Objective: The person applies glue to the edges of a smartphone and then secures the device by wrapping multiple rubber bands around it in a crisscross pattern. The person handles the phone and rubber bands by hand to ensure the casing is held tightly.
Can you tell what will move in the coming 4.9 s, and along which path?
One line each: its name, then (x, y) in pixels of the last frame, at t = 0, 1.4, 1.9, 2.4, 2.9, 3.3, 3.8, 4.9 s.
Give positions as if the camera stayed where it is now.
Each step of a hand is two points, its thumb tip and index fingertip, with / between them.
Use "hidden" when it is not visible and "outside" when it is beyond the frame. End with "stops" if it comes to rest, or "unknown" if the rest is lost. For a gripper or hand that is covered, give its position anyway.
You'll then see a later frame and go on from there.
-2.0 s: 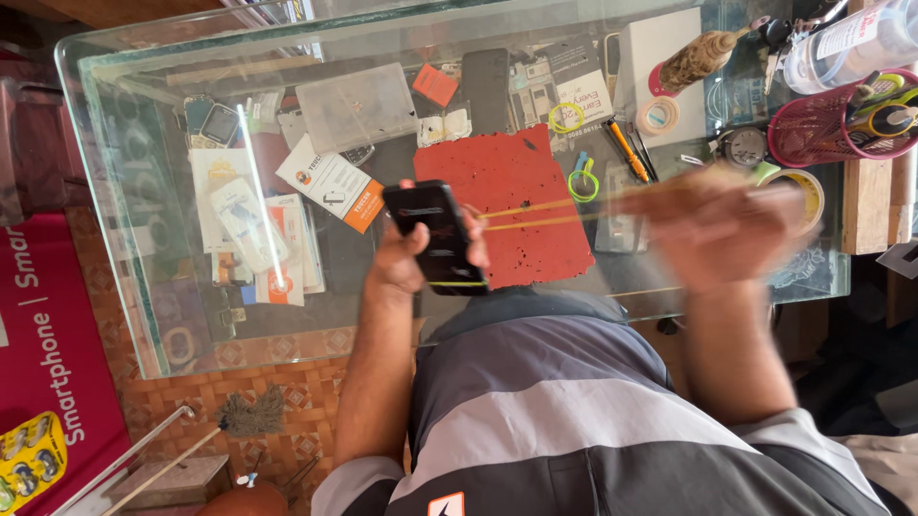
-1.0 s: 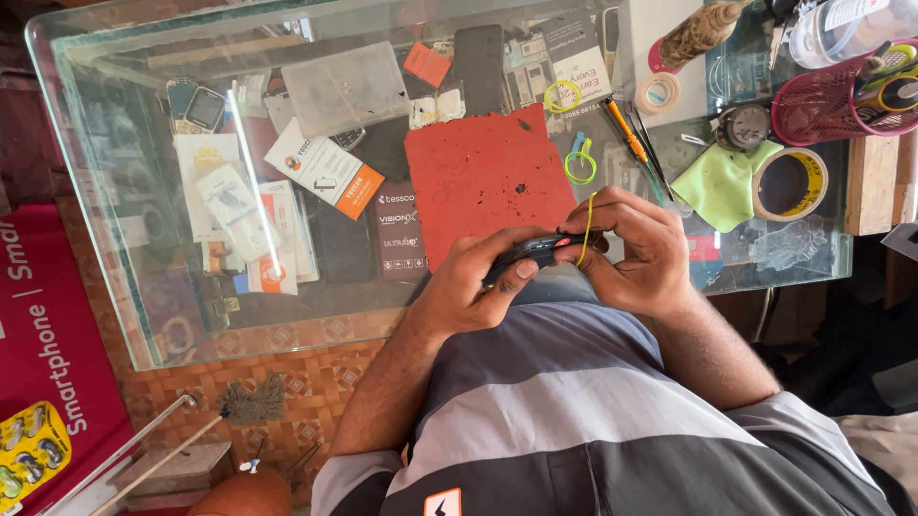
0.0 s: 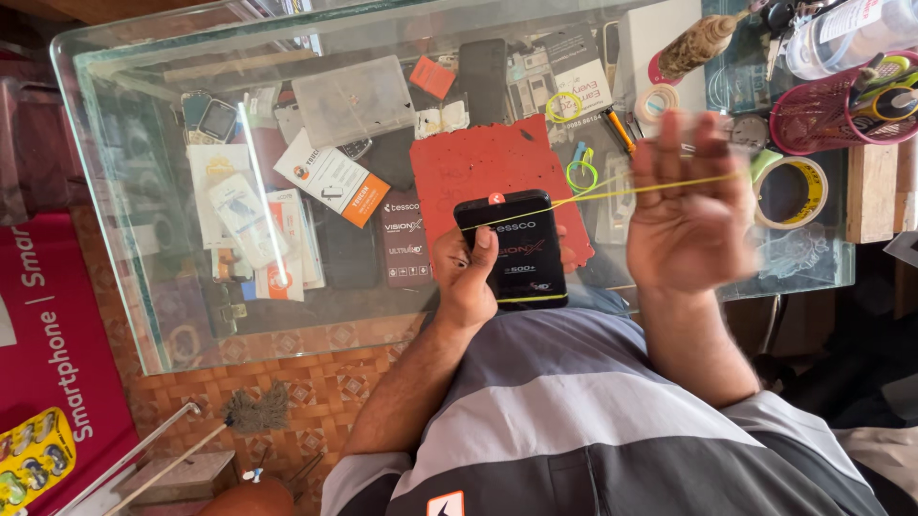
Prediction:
black smartphone: (514, 251) (517, 263) (514, 257) (534, 263) (551, 260) (539, 260) (525, 270) (535, 292)
yellow rubber band: (617, 195) (524, 222) (522, 221) (539, 259) (548, 264) (545, 256) (601, 248) (612, 274)
left hand: (489, 232)/(516, 220) (453, 211)/(534, 204) (466, 223)/(536, 224) (498, 260)/(551, 242) (499, 287)/(550, 251) (500, 261)/(531, 262) (423, 314)/(458, 212) (514, 321)/(497, 298)
right hand: (708, 200)/(717, 141) (566, 211)/(589, 212) (574, 216)/(584, 204) (570, 244)/(583, 236) (580, 244)/(593, 239) (534, 272)/(538, 244) (578, 265)/(594, 244) (603, 287)/(605, 266)

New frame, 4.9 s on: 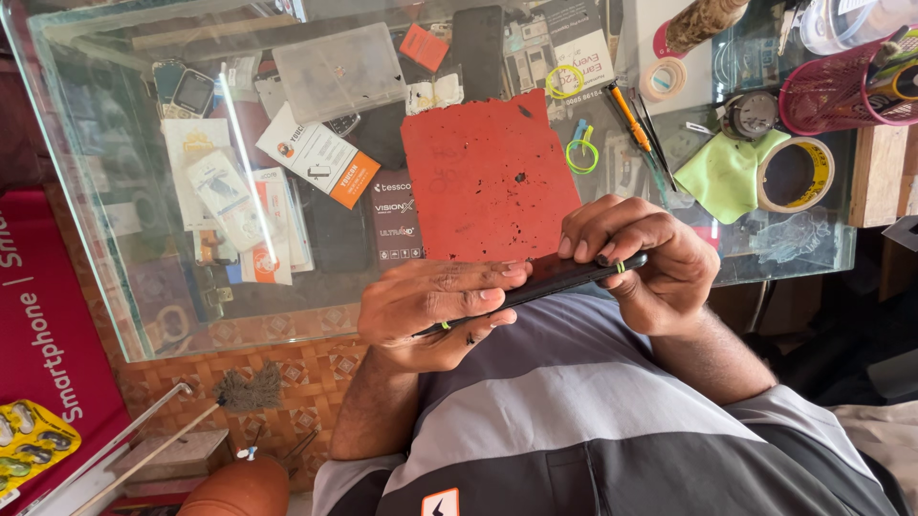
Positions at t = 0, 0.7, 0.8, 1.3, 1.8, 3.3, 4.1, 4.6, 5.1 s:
black smartphone: (536, 284) (519, 228) (511, 207) (433, 205) (450, 202) (529, 242) (543, 242) (443, 199) (497, 224)
yellow rubber band: (618, 265) (595, 214) (580, 218) (472, 254) (479, 253) hidden hidden (465, 272) (500, 291)
yellow rubber band: (564, 80) (564, 80) (564, 80) (564, 80) (562, 83) (533, 224) (527, 238) (566, 207) (598, 217)
yellow rubber band: (564, 80) (564, 80) (564, 80) (564, 80) (562, 84) (506, 198) stops
left hand: (514, 315)/(496, 291) (344, 324)/(428, 148) (410, 330)/(457, 155) (396, 214)/(459, 167) (434, 206)/(482, 169) (507, 253)/(524, 229) (503, 272)/(525, 238) (405, 196)/(480, 200) (464, 219)/(528, 231)
right hand: (608, 279)/(610, 256) (578, 216)/(586, 195) (574, 206)/(581, 186) (577, 175)/(580, 161) (571, 100)/(572, 96) (543, 262)/(528, 218) (534, 281)/(541, 213) (778, 190)/(748, 209) (573, 278)/(583, 140)

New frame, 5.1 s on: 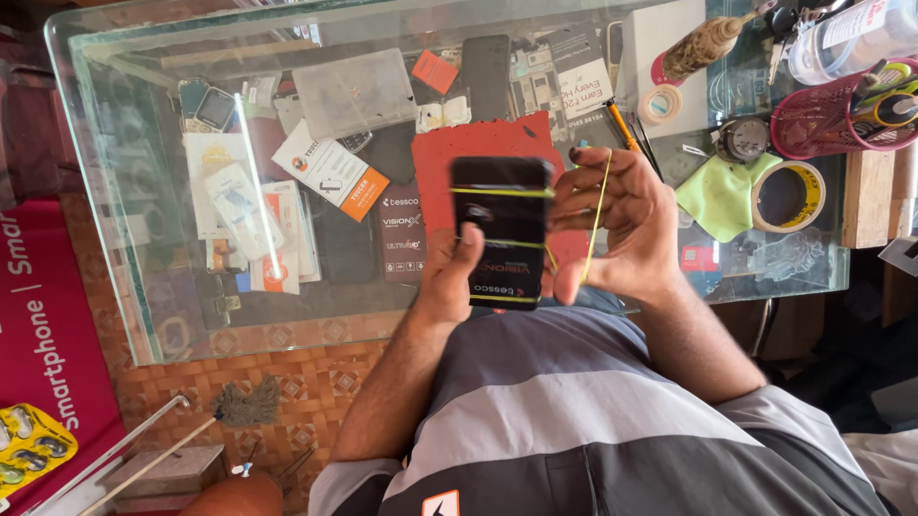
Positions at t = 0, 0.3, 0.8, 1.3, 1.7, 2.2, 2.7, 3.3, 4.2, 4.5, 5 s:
black smartphone: (502, 234) (524, 284) (514, 239) (509, 242) (508, 242) (510, 244) (514, 248) (544, 215) (513, 243) (457, 230) (444, 222)
yellow rubber band: (503, 298) (499, 300) (493, 304) (483, 316) (482, 316) (479, 317) (475, 315) (468, 200) (461, 214) (420, 197) (423, 181)
yellow rubber band: (597, 218) (535, 283) (499, 241) (510, 236) (507, 236) (510, 238) (514, 242) (559, 215) (530, 250) (478, 246) (457, 238)
left hand: (471, 228)/(531, 242) (531, 288)/(517, 308) (495, 229)/(527, 254) (460, 213)/(539, 238) (447, 201)/(541, 237) (465, 212)/(538, 244) (434, 191)/(540, 252) (461, 235)/(473, 195) (473, 231)/(454, 180) (451, 232)/(465, 179) (453, 211)/(467, 181)
right hand: (574, 284)/(584, 157) (532, 330)/(519, 255) (537, 259)/(544, 233) (552, 252)/(567, 238) (543, 266)/(558, 259) (537, 265)/(559, 251) (600, 234)/(605, 179) (595, 231)/(608, 155) (558, 244)/(561, 222) (501, 243)/(498, 230) (604, 196)/(603, 188)

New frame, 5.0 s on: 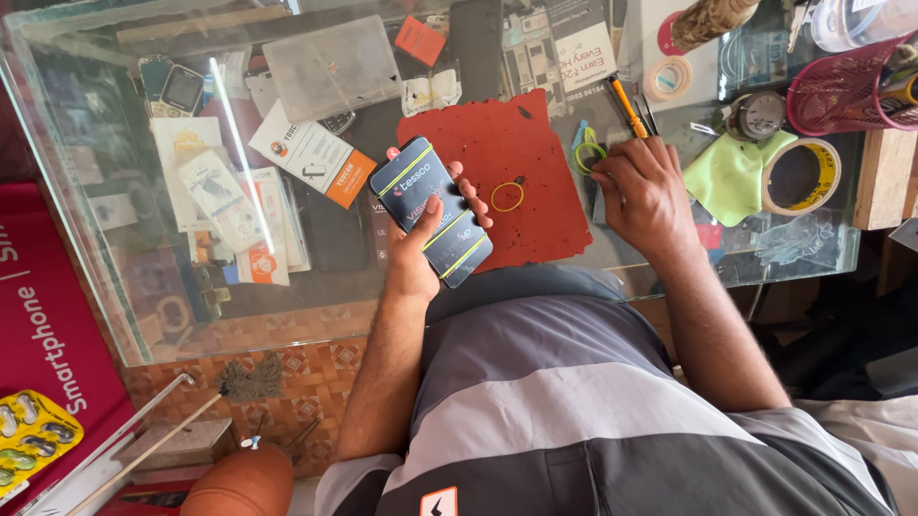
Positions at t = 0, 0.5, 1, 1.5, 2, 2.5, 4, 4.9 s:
black smartphone: (430, 212) (468, 222) (403, 225) (495, 238) (523, 242) (549, 229) (488, 233) (528, 264)
yellow rubber band: (406, 169) (460, 184) (382, 185) (518, 209) hidden hidden (472, 177) (560, 229)
yellow rubber band: (445, 229) (487, 240) (413, 245) (483, 260) hidden hidden (499, 262) (517, 290)
yellow rubber band: (590, 155) (556, 179) (563, 201) (596, 219) (537, 227) (542, 221) (621, 179) (530, 264)
left hand: (439, 201)/(454, 166) (479, 230)/(501, 181) (373, 233)/(433, 198) (447, 203)/(538, 204) (549, 269)/(524, 233) (544, 244)/(544, 238) (448, 213)/(520, 213) (538, 253)/(544, 271)
right hand: (601, 176)/(599, 168) (581, 174)/(577, 176) (829, 195)/(775, 207) (557, 240)/(577, 183) (552, 245)/(541, 229) (561, 240)/(587, 197) (690, 162)/(742, 90) (544, 265)/(538, 227)

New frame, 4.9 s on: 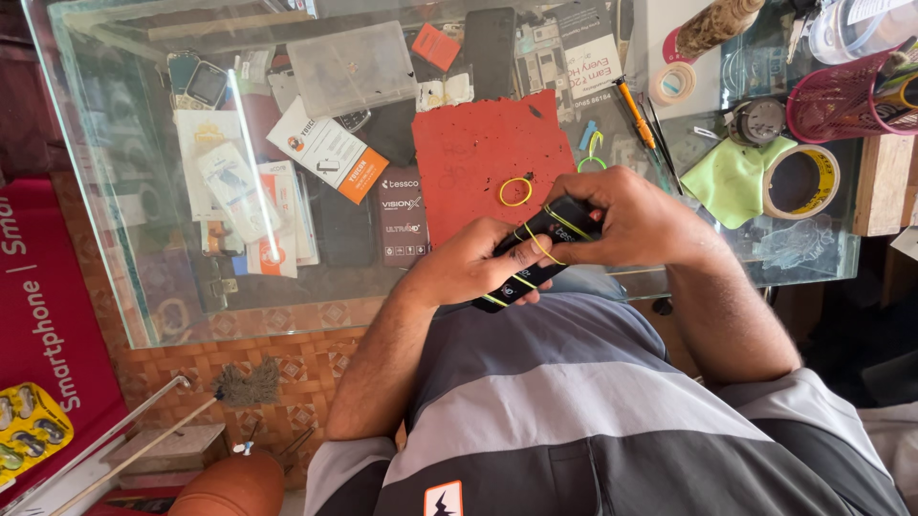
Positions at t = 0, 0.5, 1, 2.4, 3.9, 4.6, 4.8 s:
black smartphone: (534, 255) (525, 229) (520, 222) (488, 216) (508, 233) (472, 190) (488, 197)
yellow rubber band: (567, 222) (535, 175) (534, 166) (479, 174) (511, 231) (428, 146) (471, 148)
yellow rubber band: (522, 281) (526, 255) (510, 251) (494, 238) hidden (489, 210) (500, 224)
yellow rubber band: (541, 245) (515, 214) (525, 204) (486, 202) (504, 245) (450, 173) (484, 180)
green rubber band: (591, 165) (591, 165) (591, 165) (557, 206) (542, 241) (484, 184) (511, 183)
left hand: (545, 243)/(548, 264) (525, 204)/(548, 226) (470, 194)/(549, 205) (431, 222)/(529, 192) (528, 242)/(514, 219) (457, 176)/(460, 162) (432, 204)/(463, 147)
right hand: (549, 257)/(544, 221) (557, 235)/(557, 217) (575, 201)/(592, 199) (573, 195)/(569, 202) (517, 288)/(504, 221) (576, 235)/(570, 194) (523, 256)/(520, 215)

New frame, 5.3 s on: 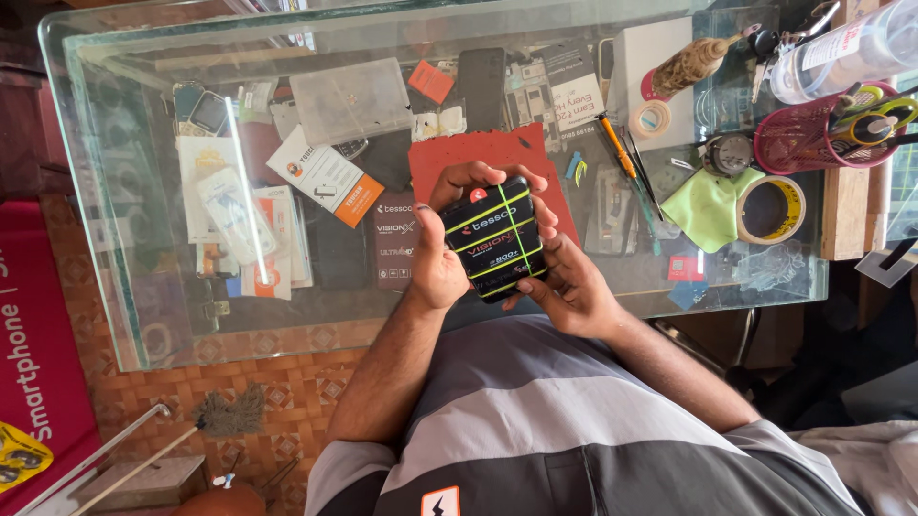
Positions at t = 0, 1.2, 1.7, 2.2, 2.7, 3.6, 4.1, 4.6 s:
black smartphone: (495, 239) (532, 224) (512, 221) (497, 229) (502, 252) (500, 236) (511, 211) (514, 218)
yellow rubber band: (485, 212) (524, 184) (492, 187) (459, 191) (455, 206) (445, 185) (472, 154) (472, 162)
yellow rubber band: (505, 264) (542, 246) (516, 241) (507, 248) (513, 266) (511, 250) (526, 227) (531, 239)
yellow rubber band: (496, 235) (529, 211) (500, 205) (492, 217) (477, 232) (468, 218) (493, 183) (499, 191)
green rubber band: (516, 232) (541, 221) (516, 216) (505, 231) (505, 259) (506, 245) (524, 193) (530, 198)
left hand: (416, 212)/(501, 180) (524, 182)/(507, 171) (485, 160)/(478, 146) (478, 187)/(469, 151) (446, 203)/(442, 182) (430, 188)/(428, 169) (453, 181)/(460, 117) (474, 207)/(444, 119)
right hand: (522, 284)/(519, 238) (556, 289)/(559, 239) (530, 281)/(530, 234) (534, 289)/(542, 240) (544, 312)/(551, 257) (554, 301)/(555, 228) (565, 253)/(530, 225) (572, 295)/(533, 237)

